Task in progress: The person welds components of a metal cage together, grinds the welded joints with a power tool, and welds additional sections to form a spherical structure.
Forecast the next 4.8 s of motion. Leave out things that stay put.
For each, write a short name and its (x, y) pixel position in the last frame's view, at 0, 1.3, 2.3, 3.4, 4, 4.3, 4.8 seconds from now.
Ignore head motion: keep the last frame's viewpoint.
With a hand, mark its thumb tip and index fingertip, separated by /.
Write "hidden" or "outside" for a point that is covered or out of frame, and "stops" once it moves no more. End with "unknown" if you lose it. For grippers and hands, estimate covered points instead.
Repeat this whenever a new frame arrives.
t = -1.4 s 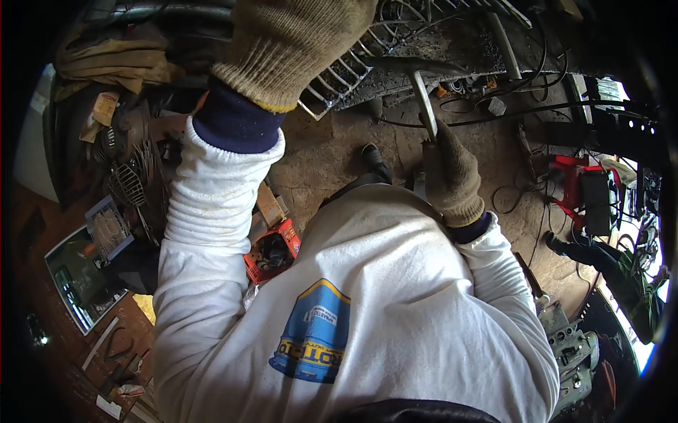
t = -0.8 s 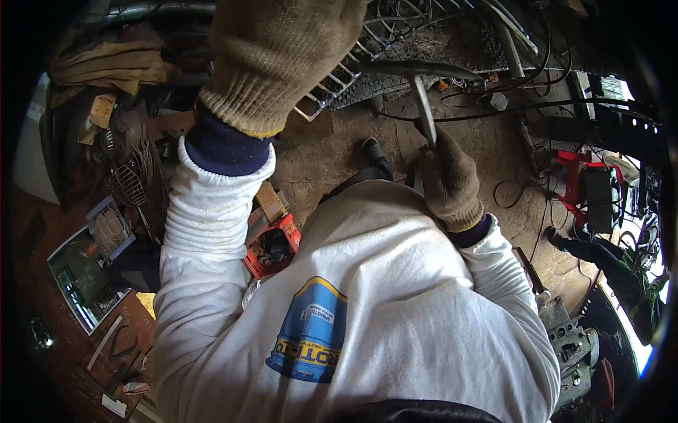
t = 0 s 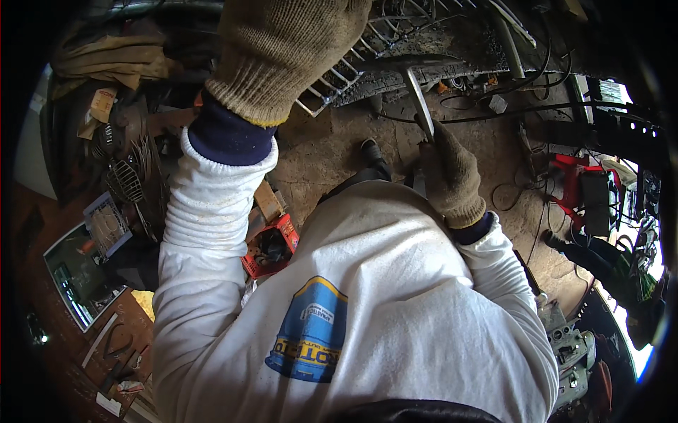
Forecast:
curved metal wire cage: (387, 26) (329, 41) (347, 44) (409, 28) (394, 32) (385, 33) (404, 24)
metal chipping hammer: (416, 90) (436, 102) (430, 101) (435, 113) (421, 105) (413, 105) (449, 107)
right hand: (421, 151)/(422, 123) (425, 148)/(416, 130) (428, 151)/(429, 127) (428, 160)/(430, 134) (430, 146)/(430, 117) (426, 143)/(424, 118) (454, 153)/(459, 130)

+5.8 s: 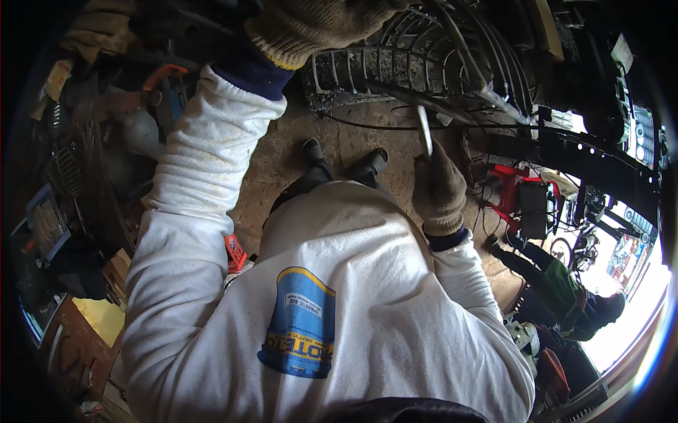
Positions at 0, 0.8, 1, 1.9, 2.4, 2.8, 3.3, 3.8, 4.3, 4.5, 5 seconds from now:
curved metal wire cage: (429, 53) (427, 52) (427, 56) (424, 63) (427, 64) (424, 58) (423, 57) (426, 58) (425, 61) (425, 59) (367, 41)
metal chipping hammer: (424, 124) (414, 130) (424, 129) (427, 109) (403, 118) (418, 119) (414, 118) (415, 120) (384, 117) (399, 122) (456, 151)
right hand: (418, 160)/(426, 132) (416, 162)/(423, 136) (417, 164)/(428, 137) (419, 175)/(429, 148) (410, 179)/(430, 143) (403, 182)/(418, 145) (393, 176)/(416, 140) (404, 178)/(422, 140) (397, 174)/(406, 139) (398, 174)/(405, 141) (430, 194)/(449, 173)

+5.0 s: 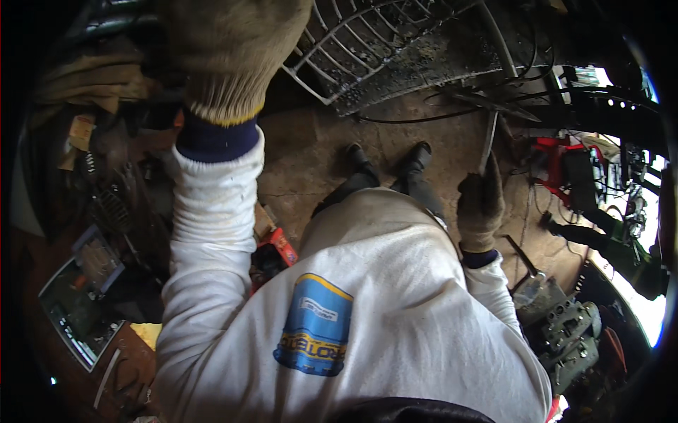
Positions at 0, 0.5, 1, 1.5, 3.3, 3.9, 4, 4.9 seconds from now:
curved metal wire cage: (355, 37) (329, 21) (351, 31) (362, 8) outside outside outside outside
metal chipping hammer: (490, 129) (496, 119) (502, 123) (556, 91) (507, 5) (513, 4) stops
right hand: (474, 179)/(488, 154) (476, 166)/(485, 144) (481, 166)/(490, 145) (528, 128)/(533, 109) (494, 26)/(488, 15) stops

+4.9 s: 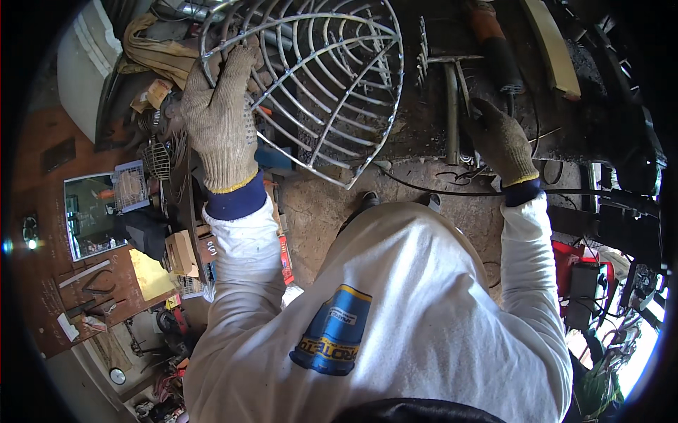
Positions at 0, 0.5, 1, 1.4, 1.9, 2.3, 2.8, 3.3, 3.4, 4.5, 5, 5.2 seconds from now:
curved metal wire cage: (318, 82) (328, 99) (363, 114) (353, 90) (363, 93) (363, 74) (349, 94) (356, 89) (364, 76) (283, 102) (296, 101) (297, 95)
left hand: (244, 50)/(242, 41) (291, 54)/(289, 37) (386, 67)/(389, 64) (442, 166)/(462, 147) (373, 180)/(377, 167) (355, 185)/(351, 169) (308, 146)/(298, 112) (311, 134)/(304, 109) (317, 145)/(304, 116) (208, 127)/(223, 99) (216, 120)/(235, 94) (219, 117)/(239, 90)
right hand: (468, 114)/(475, 102) (473, 117)/(481, 102) (409, 115)/(414, 68) (438, 126)/(437, 99) (432, 97)/(428, 86) (433, 90)/(425, 91) (414, 105)/(403, 101) (424, 99)/(413, 88) (430, 100)/(418, 86) (355, 154)/(347, 134) (336, 160)/(337, 145) (334, 160)/(334, 142)

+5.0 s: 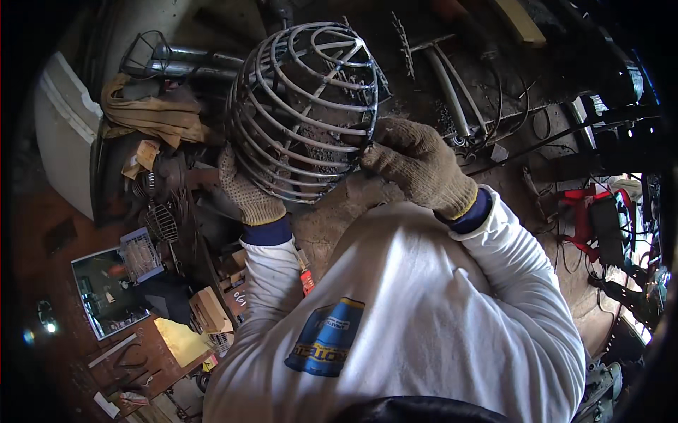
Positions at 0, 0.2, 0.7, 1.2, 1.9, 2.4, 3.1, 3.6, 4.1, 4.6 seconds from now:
curved metal wire cage: (304, 111) (303, 106) (331, 92) (341, 97) (323, 79) (316, 71) (329, 82) stops
left hand: (223, 153)/(238, 121) (224, 150)/(238, 118) (255, 120)/(271, 97) (270, 102)/(280, 88) (248, 86)/(263, 68) (244, 81)/(259, 65) (271, 94)/(286, 78) (271, 98)/(290, 83) (274, 98)/(293, 85) (272, 105)/(291, 91)
right hand: (363, 155)/(356, 144) (362, 154)/(353, 141) (381, 129)/(377, 122) (390, 135)/(381, 121) (394, 126)/(382, 108) (403, 130)/(391, 113) (416, 137)/(403, 124) (416, 134)/(406, 124) (371, 98)/(366, 98) (407, 74)/(407, 69)

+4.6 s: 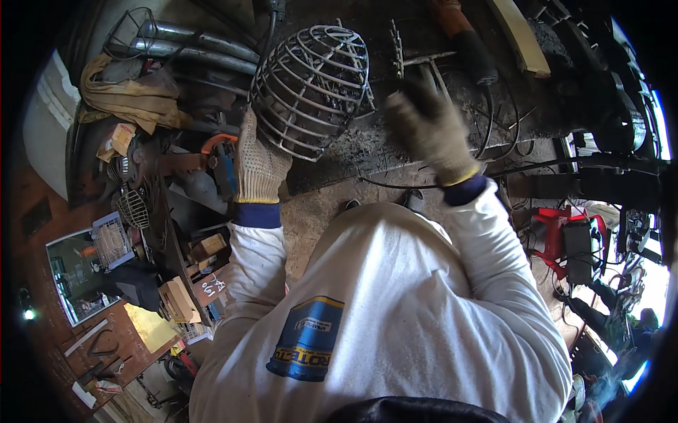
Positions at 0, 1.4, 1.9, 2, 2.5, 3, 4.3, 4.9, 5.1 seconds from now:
curved metal wire cage: (310, 91) (312, 90) (312, 90) (312, 90) (312, 90) (311, 83) (328, 84) stops
orange and black angle grinder: (459, 30) (524, 119) (455, 186) (452, 208) (470, 235) (434, 185) (423, 144) (440, 119) (430, 107)
left hand: (247, 109)/(269, 93) (449, 242)/(481, 181) (416, 279)/(428, 218) (418, 279)/(428, 218) (418, 289)/(448, 238) (262, 108)/(235, 90) (255, 93)/(281, 84) (256, 90)/(275, 85) (257, 93)/(273, 84)
right hand: (395, 94)/(396, 86) (547, 160)/(513, 116) (490, 216)/(468, 163) (488, 233)/(470, 173) (506, 272)/(485, 190) (412, 210)/(438, 175) (410, 185)/(432, 142) (431, 159)/(444, 125) (422, 148)/(431, 112)

